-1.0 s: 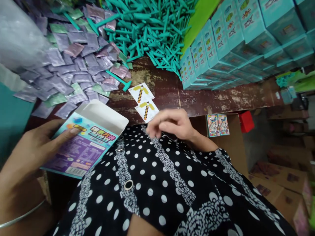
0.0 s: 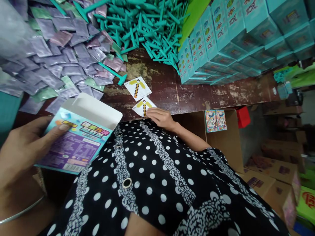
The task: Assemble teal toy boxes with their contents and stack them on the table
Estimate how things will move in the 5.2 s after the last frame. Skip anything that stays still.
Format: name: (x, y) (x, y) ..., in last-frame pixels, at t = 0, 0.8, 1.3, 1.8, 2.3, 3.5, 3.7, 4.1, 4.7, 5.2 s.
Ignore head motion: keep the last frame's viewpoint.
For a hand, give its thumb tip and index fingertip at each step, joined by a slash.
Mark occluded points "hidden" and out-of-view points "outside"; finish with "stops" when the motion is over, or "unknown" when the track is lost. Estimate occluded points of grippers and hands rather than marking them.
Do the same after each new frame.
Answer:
teal and purple toy box: hidden (78, 135) (81, 135) (74, 131) (73, 131) (70, 117) (68, 117) (64, 119) stops
white pickaxe picture card: (144, 108) (153, 78) hidden hidden hidden hidden hidden hidden hidden hidden
teal T-shaped plastic tool: (114, 73) (114, 73) (114, 73) (114, 72) (100, 56) (47, 75) hidden hidden hidden hidden
right hand: (148, 115)/(145, 116) (153, 73)/(154, 79) unknown

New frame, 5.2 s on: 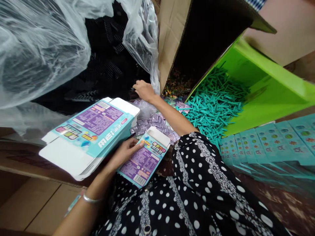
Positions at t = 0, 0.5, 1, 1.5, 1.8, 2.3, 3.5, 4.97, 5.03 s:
teal and purple toy box: (145, 159) (144, 154) (144, 152) (143, 154) (150, 157) (154, 160) (146, 155) (163, 162) (164, 165)
clear bag of colorful beads: hidden hidden hidden (175, 93) (178, 131) (173, 150) (166, 128) hidden hidden
left hand: (146, 143)/(141, 147) (143, 141)/(139, 143) (141, 142)/(137, 143) (141, 141)/(139, 141) (154, 146)/(147, 132) (168, 142)/(160, 140) (143, 148)/(138, 145) (156, 155)/(151, 149) (157, 155)/(151, 149)
right hand: (137, 89)/(135, 91) (167, 102)/(171, 100) (167, 106)/(164, 103) (175, 98)/(175, 94) (171, 124)/(175, 129) (176, 153)/(175, 147) (168, 125)/(169, 125) (160, 147)/(173, 151) (160, 148)/(171, 152)

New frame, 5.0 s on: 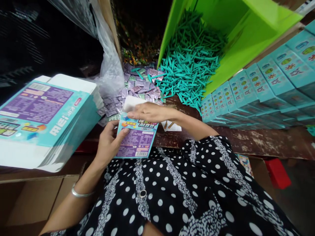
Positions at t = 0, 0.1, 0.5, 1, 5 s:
teal and purple toy box: (138, 133) (138, 135) (140, 137) (143, 144) hidden
stack of teal toy boxes: (258, 90) (258, 90) (258, 90) (258, 90) (289, 86)
left hand: (129, 128)/(124, 124) (129, 128)/(125, 124) (130, 128)/(123, 115) unknown
right hand: (123, 118)/(145, 120) (121, 119)/(143, 121) (149, 120)/(148, 117) (149, 119)/(156, 119) (258, 126)/(245, 125)

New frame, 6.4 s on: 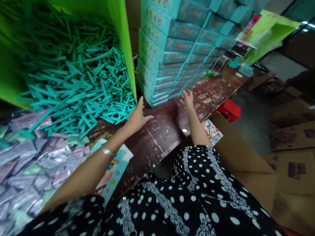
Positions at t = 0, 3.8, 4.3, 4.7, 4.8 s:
teal and purple toy box: (107, 174) outside outside (33, 228) outside
left hand: (151, 115)/(140, 96) (18, 224)/(15, 220) outside unknown

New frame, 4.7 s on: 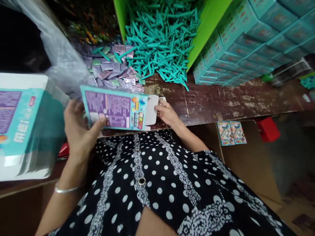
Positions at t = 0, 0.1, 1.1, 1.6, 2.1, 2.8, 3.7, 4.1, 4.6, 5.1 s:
teal and purple toy box: (118, 109) (117, 120) (115, 141) (118, 135) (114, 135) (116, 136) (124, 117) (110, 120) (108, 118) (108, 118)
white pickaxe picture card: (161, 105) (161, 105) (169, 115) (135, 110) hidden hidden hidden hidden hidden hidden
small purple sachet: hidden hidden hidden hidden (135, 91) (182, 85) hidden hidden hidden hidden
right hand: (150, 107)/(148, 102) (149, 113)/(148, 109) (172, 119)/(171, 122) (136, 108)/(143, 111) (137, 91)/(137, 90) (182, 88)/(184, 87) (128, 95)/(130, 92) (106, 50)/(106, 54) (5, 40)/outside outside

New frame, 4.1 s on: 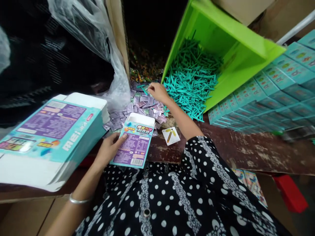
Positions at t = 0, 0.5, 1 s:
right hand: (149, 90)/(148, 92) (93, 76)/(88, 72) (82, 61)/(82, 65)

